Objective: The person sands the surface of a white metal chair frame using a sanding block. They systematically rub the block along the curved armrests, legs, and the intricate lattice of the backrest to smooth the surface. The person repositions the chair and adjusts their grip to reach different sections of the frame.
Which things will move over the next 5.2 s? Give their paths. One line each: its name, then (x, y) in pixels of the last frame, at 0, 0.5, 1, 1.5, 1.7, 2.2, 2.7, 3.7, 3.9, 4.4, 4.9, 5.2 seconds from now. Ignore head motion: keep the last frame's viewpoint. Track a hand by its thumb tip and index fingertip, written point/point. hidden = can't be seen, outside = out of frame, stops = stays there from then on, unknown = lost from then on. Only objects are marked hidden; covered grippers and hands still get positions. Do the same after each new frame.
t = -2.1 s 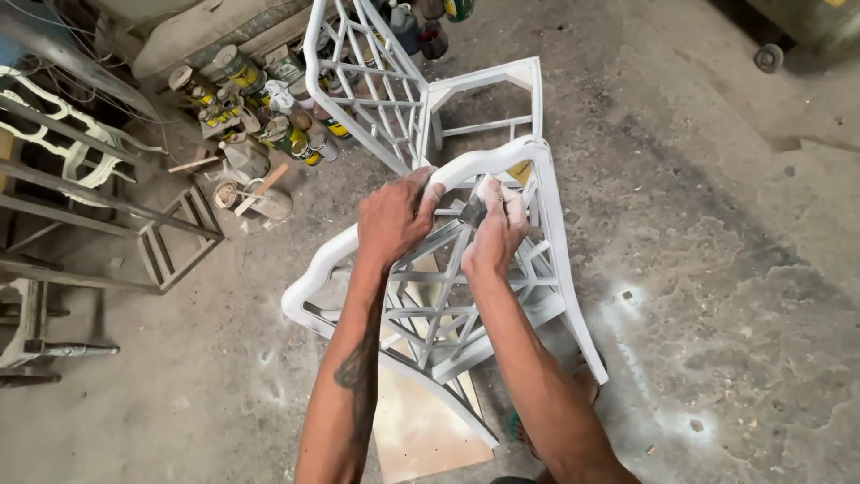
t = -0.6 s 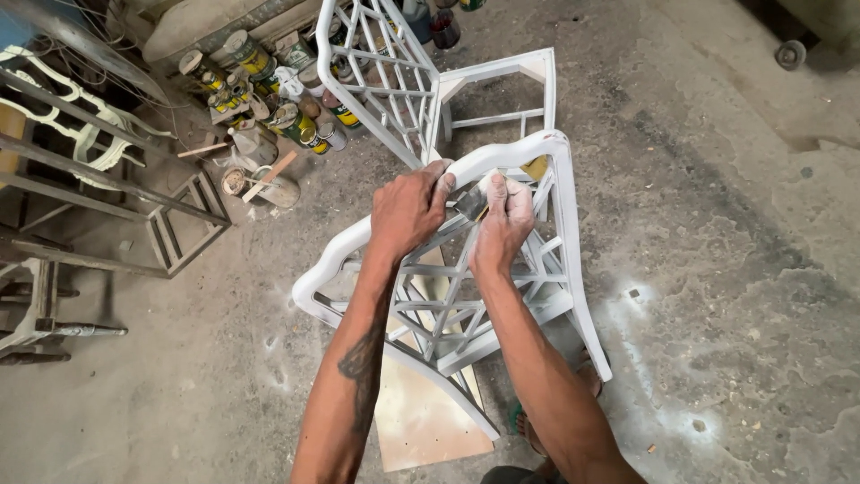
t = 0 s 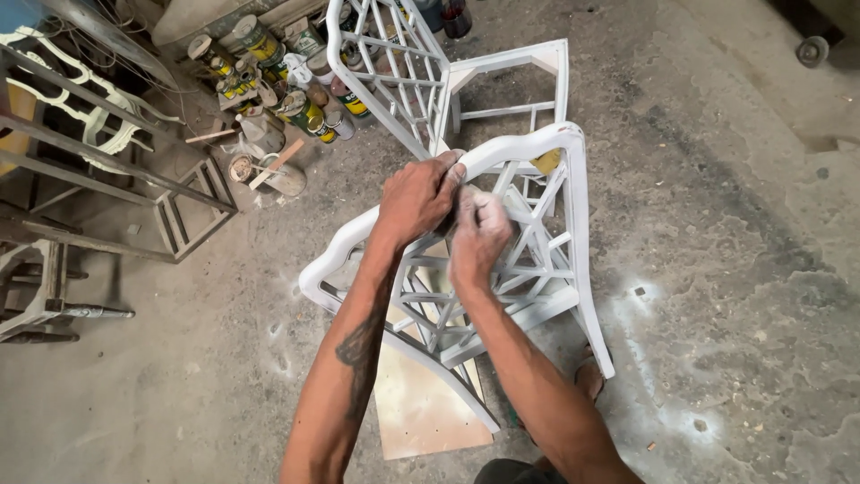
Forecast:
white lattice-back chair frame: (450, 280) (455, 281) (457, 300) (452, 327) (452, 321) (451, 314) (443, 305) (447, 275) (462, 272) (473, 283) (449, 264) (454, 247)
gray sanding block: (454, 210) (491, 238) (500, 221) (499, 247) (531, 245) (536, 213) (535, 208) (524, 173) (544, 200) (483, 126) (401, 159) (490, 173)
left hand: (459, 177)/(453, 188) (463, 191)/(457, 166) (448, 232)/(444, 203) (420, 263)/(420, 237) (414, 256)/(411, 234) (442, 226)/(427, 223) (436, 214)/(420, 216) (427, 184)/(407, 199) (430, 173)/(408, 185) (484, 149)/(459, 116) (406, 161)/(424, 158) (494, 166)/(477, 173)
right hand: (467, 195)/(458, 206) (513, 212)/(507, 202) (511, 192)/(513, 189) (502, 226)/(506, 209) (544, 242)/(551, 219) (540, 218)/(515, 197) (535, 214)/(518, 190) (529, 188)/(506, 164) (538, 205)/(525, 181) (485, 121)/(479, 133) (494, 96)/(521, 102) (492, 83)/(500, 122)

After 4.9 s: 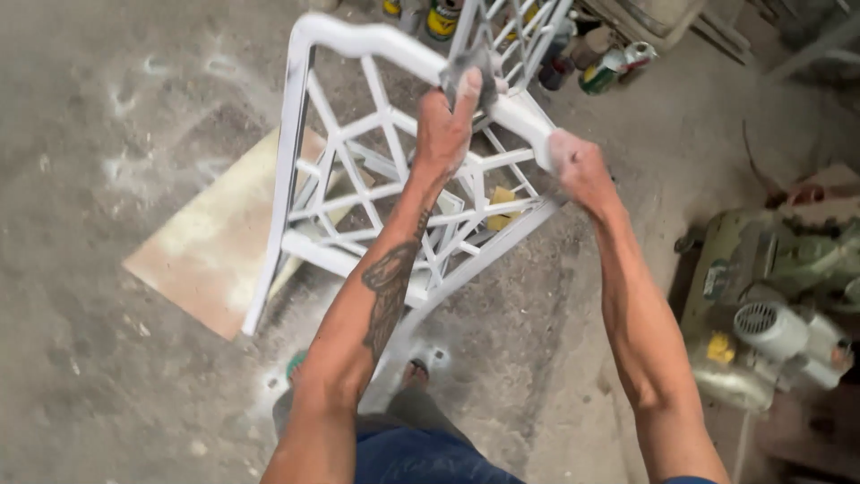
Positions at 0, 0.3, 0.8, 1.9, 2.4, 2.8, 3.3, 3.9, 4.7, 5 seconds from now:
white lattice-back chair frame: (390, 188) (407, 183) (402, 195) (404, 203) (405, 203) (405, 205) (405, 200) (406, 198) (401, 211) (399, 213)
gray sanding block: (470, 78) (492, 170) (524, 166) (538, 188) (529, 184) (531, 184) (542, 186) (527, 186) (530, 194) (535, 196)
left hand: (476, 83)/(480, 101) (504, 169)/(483, 160) (542, 150)/(523, 150) (560, 176)/(556, 193) (543, 168)/(543, 183) (549, 168)/(546, 182) (565, 177)/(558, 182) (547, 173)/(543, 180) (552, 177)/(551, 202) (553, 186)/(552, 207)
right hand: (555, 131)/(561, 157) (566, 122)/(536, 150) (567, 125)/(543, 159) (562, 144)/(529, 149) (563, 143)/(531, 149) (560, 143)/(529, 148) (563, 138)/(535, 146) (565, 136)/(534, 146) (560, 148)/(529, 158) (557, 150)/(528, 162)

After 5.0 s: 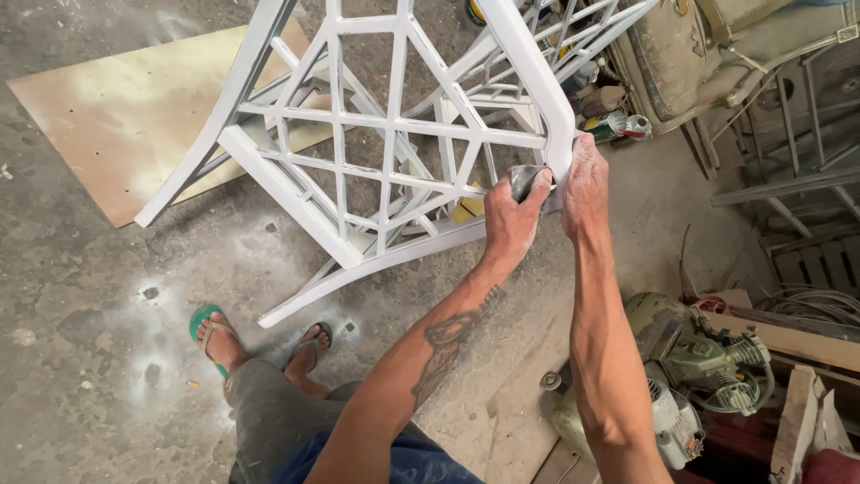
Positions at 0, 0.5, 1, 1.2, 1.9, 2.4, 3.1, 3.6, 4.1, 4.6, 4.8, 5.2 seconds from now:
white lattice-back chair frame: (380, 130) (379, 130) (379, 131) (380, 132) (367, 139) (361, 145) stops
gray sanding block: (529, 181) (533, 187) (535, 190) (534, 192) (497, 202) (493, 210) (466, 244) (488, 222) (451, 230) (435, 232) (468, 222) (462, 218)
left hand: (553, 177)/(540, 201) (560, 188)/(549, 193) (558, 194)/(548, 192) (551, 198)/(548, 193) (518, 210)/(515, 200) (511, 208)/(507, 204) (485, 241)/(482, 235) (508, 216)/(511, 208) (473, 227)/(458, 210) (469, 235)/(444, 222) (486, 224)/(461, 213) (479, 226)/(458, 220)
right hand: (581, 132)/(543, 136) (586, 135)/(550, 139) (586, 136)/(551, 141) (587, 138)/(552, 139) (578, 146)/(538, 150) (569, 150)/(530, 155) (572, 152)/(532, 162) (570, 156)/(532, 163) (572, 160)/(533, 167) (570, 162)/(529, 167) stops

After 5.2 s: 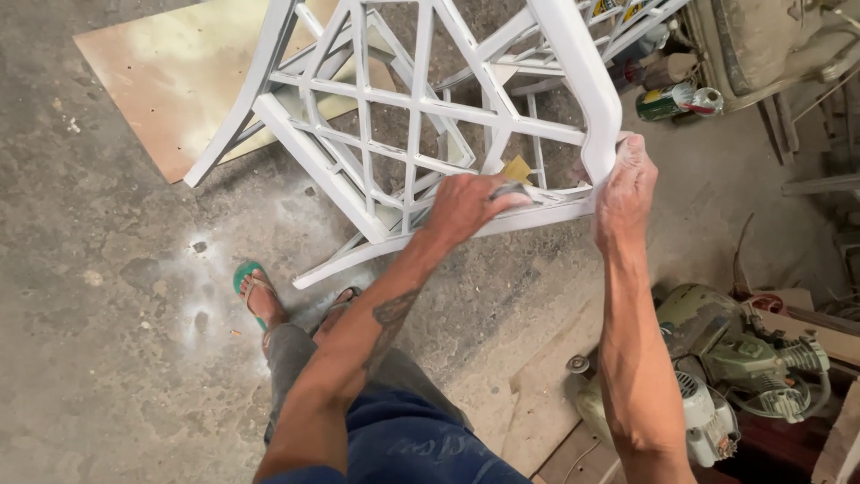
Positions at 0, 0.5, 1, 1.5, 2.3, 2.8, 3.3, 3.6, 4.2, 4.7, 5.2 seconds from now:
white lattice-back chair frame: (407, 113) (410, 110) (419, 117) (394, 174) (223, 333) (148, 390) (91, 366) (74, 342) (81, 325) (190, 263) (290, 173)
gray sanding block: (508, 194) (441, 190) (491, 154) (557, 197) (262, 342) (193, 347) (107, 357) (39, 465) outside (281, 392) (384, 172)
left hand: (526, 203)/(503, 196) (466, 201)/(437, 209) (508, 151)/(485, 127) (557, 192)/(539, 126) (233, 361)/(228, 301) (174, 344)/(195, 330) (60, 362)/(92, 333) outside/(61, 426) outside (232, 391)/(282, 314) (365, 164)/(377, 152)
right hand: (641, 137)/(588, 150) (644, 129)/(592, 145) (624, 143)/(587, 146) (575, 208)/(544, 204) (321, 369)/(317, 340) (253, 422)/(241, 386) (95, 364)/(80, 308) outside/(23, 253) outside/(39, 223) (111, 61)/(166, 97) (437, 123)/(465, 113)

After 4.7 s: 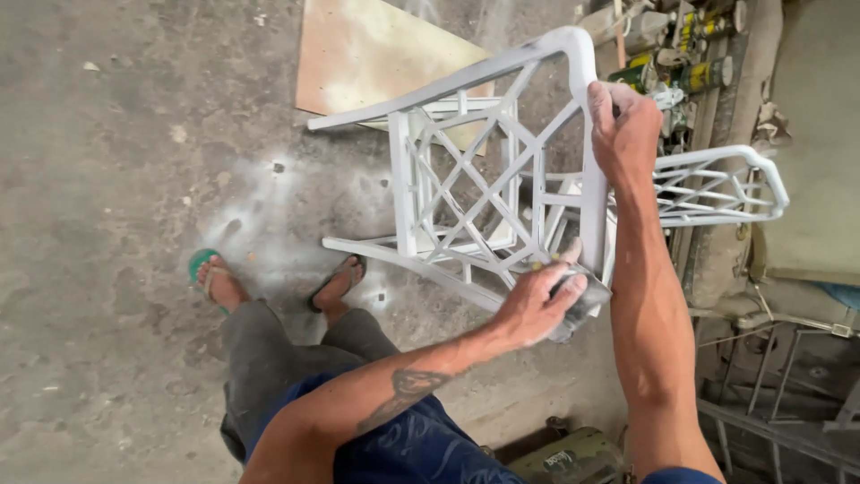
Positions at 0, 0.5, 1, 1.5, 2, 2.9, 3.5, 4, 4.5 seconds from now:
white lattice-back chair frame: (484, 192) (561, 181) (575, 178) (597, 181) (606, 179) (610, 178) (615, 179) stops
gray sanding block: (579, 296) (630, 216) (683, 202) (705, 212) (713, 212) (710, 218) (722, 187) (714, 229) (714, 212)
left hand: (584, 277)/(584, 255) (636, 206)/(620, 203) (693, 193)/(673, 208) (727, 205)/(700, 215) (735, 204)/(716, 221) (739, 210)/(718, 231) (752, 183)/(728, 206) (744, 220)/(714, 245) (740, 213)/(718, 235)
right hand: (595, 86)/(596, 115) (690, 211)/(692, 215) (736, 231)/(715, 229) (747, 233)/(726, 224) (748, 229)/(728, 219) (751, 231)/(729, 224) (755, 231)/(731, 227) (757, 230)/(727, 235) (762, 229)/(731, 240)

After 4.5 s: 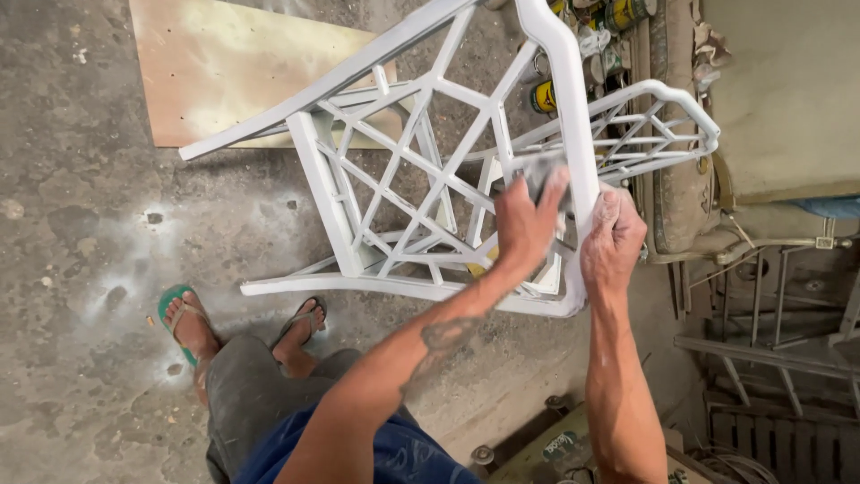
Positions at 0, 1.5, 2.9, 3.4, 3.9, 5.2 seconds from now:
white lattice-back chair frame: (422, 164) (439, 177) (441, 173) (450, 177) (448, 181) (457, 176)
gray sanding block: (542, 181) (511, 50) (442, 24) outside outside (432, 27)
left hand: (568, 177)/(557, 210) (521, 31)/(517, 42) (460, 4)/(461, 21) outside outside/(460, 1) (468, 29)/(445, 39)
right hand: (609, 190)/(583, 211) (607, 198)/(581, 196) (604, 199)/(582, 189) (604, 200)/(581, 201) (603, 201)/(584, 197) (597, 201)/(580, 218)

